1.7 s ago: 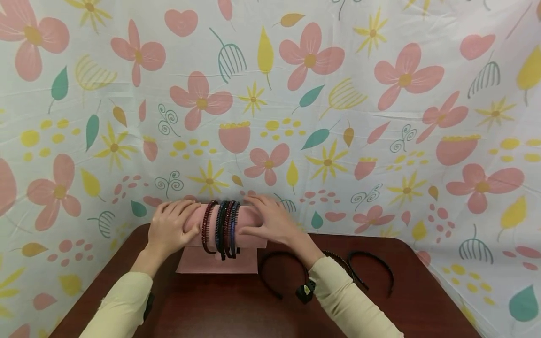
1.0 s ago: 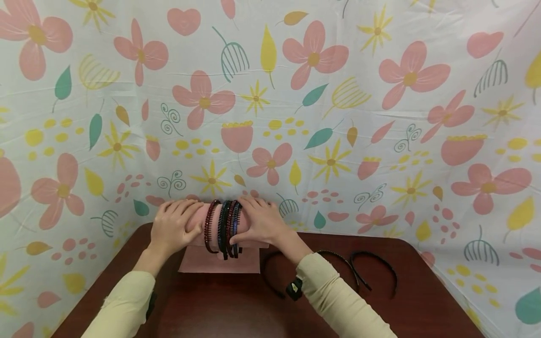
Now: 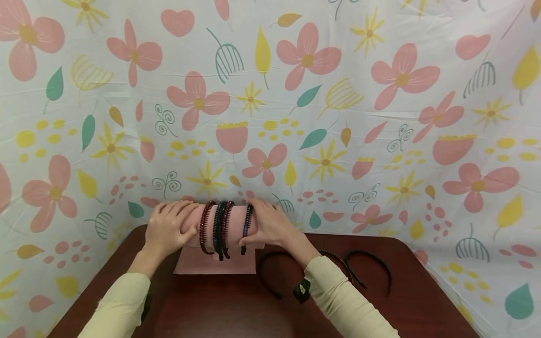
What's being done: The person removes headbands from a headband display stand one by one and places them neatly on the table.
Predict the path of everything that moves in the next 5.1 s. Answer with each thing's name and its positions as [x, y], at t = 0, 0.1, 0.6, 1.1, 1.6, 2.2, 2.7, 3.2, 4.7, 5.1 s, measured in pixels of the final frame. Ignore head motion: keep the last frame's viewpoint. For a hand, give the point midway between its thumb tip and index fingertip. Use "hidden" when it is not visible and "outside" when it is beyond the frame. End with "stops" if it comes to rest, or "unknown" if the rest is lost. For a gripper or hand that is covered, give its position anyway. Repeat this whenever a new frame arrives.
blue beaded headband: [247, 227] [248, 228] [256, 228] [263, 228] [277, 225] [307, 228] [332, 229] [353, 237] [396, 262] [403, 266]
right hand: [251, 220] [253, 220] [260, 221] [267, 221] [282, 220] [309, 219] [333, 222] [353, 227] [392, 250] [399, 254]

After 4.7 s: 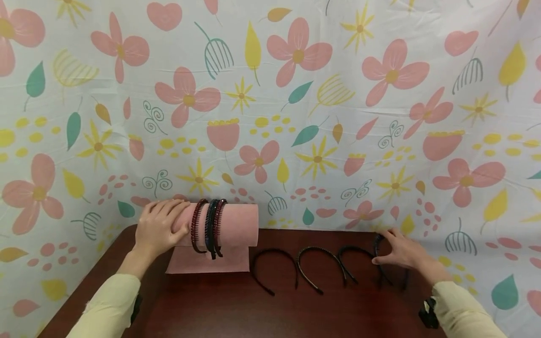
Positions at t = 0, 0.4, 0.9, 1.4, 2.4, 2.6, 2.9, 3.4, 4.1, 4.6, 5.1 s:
blue beaded headband: [386, 257] [393, 261] [396, 265] [395, 268] [400, 279] stops
right hand: [383, 246] [390, 249] [393, 253] [393, 258] [363, 236] [348, 229] [328, 221] [294, 212] [249, 212] [228, 216] [225, 220]

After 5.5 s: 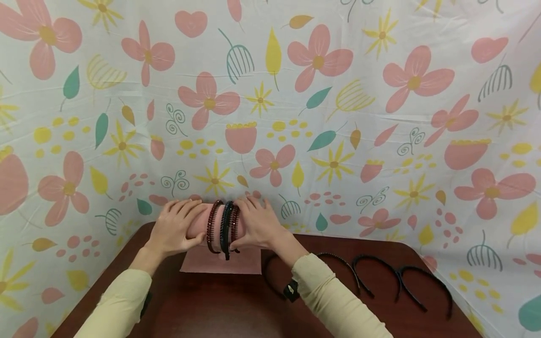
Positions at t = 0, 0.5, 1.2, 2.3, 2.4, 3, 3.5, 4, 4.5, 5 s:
dark red beaded headband: [234, 226] [252, 227] [271, 225] [283, 252] [283, 257] [286, 293] [289, 317] [290, 320] [293, 322] [297, 323]
right hand: [241, 224] [258, 223] [277, 222] [291, 250] [291, 255] [291, 287] [291, 308] [292, 315] [293, 313] [296, 310]

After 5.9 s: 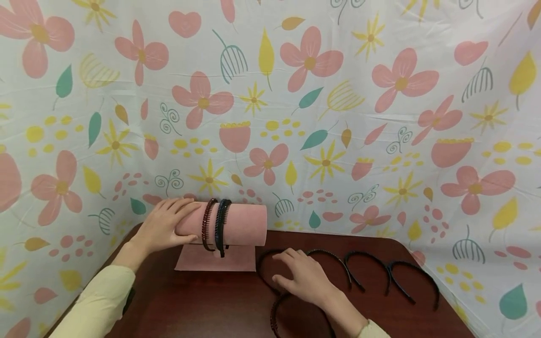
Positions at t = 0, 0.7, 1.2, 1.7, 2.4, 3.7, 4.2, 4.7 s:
dark green headband: [221, 227] [221, 227] [221, 227] [221, 227] [222, 227] [242, 225] [253, 226] [267, 223]
right hand: [282, 269] [267, 241] [255, 227] [239, 219] [231, 216] [249, 219] [260, 219] [271, 221]

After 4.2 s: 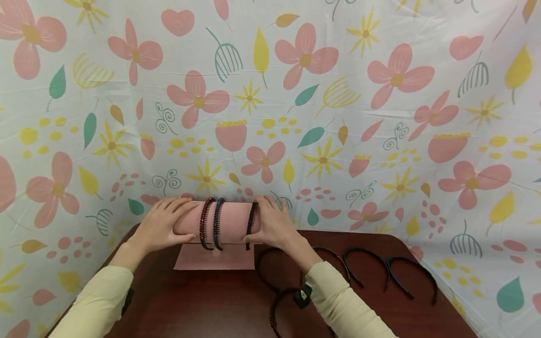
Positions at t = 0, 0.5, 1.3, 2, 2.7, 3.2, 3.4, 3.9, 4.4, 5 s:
dark green headband: [251, 224] [264, 222] [285, 244] [308, 267] [328, 287] [342, 300] [345, 304] [345, 308] [340, 308] [345, 306]
left hand: [205, 220] [205, 220] [206, 221] [205, 221] [206, 221] [205, 221] [206, 221] [199, 222] [197, 220] [192, 217]
right hand: [257, 218] [269, 220] [290, 241] [311, 262] [327, 281] [341, 291] [345, 294] [346, 299] [340, 300] [296, 265]

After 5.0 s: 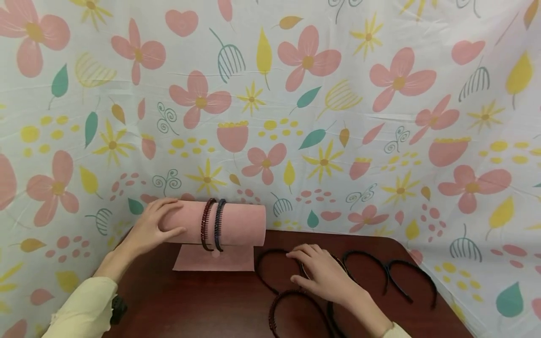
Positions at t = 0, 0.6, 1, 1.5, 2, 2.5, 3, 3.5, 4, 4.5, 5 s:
gray-blue beaded headband: [218, 224] [218, 224] [218, 224] [218, 224] [218, 225] [218, 225] [229, 224] [242, 224] [254, 223] [270, 222] [284, 225]
right hand: [296, 267] [262, 232] [246, 223] [234, 219] [221, 217] [222, 222] [232, 222] [245, 223] [255, 221] [273, 221] [291, 225]

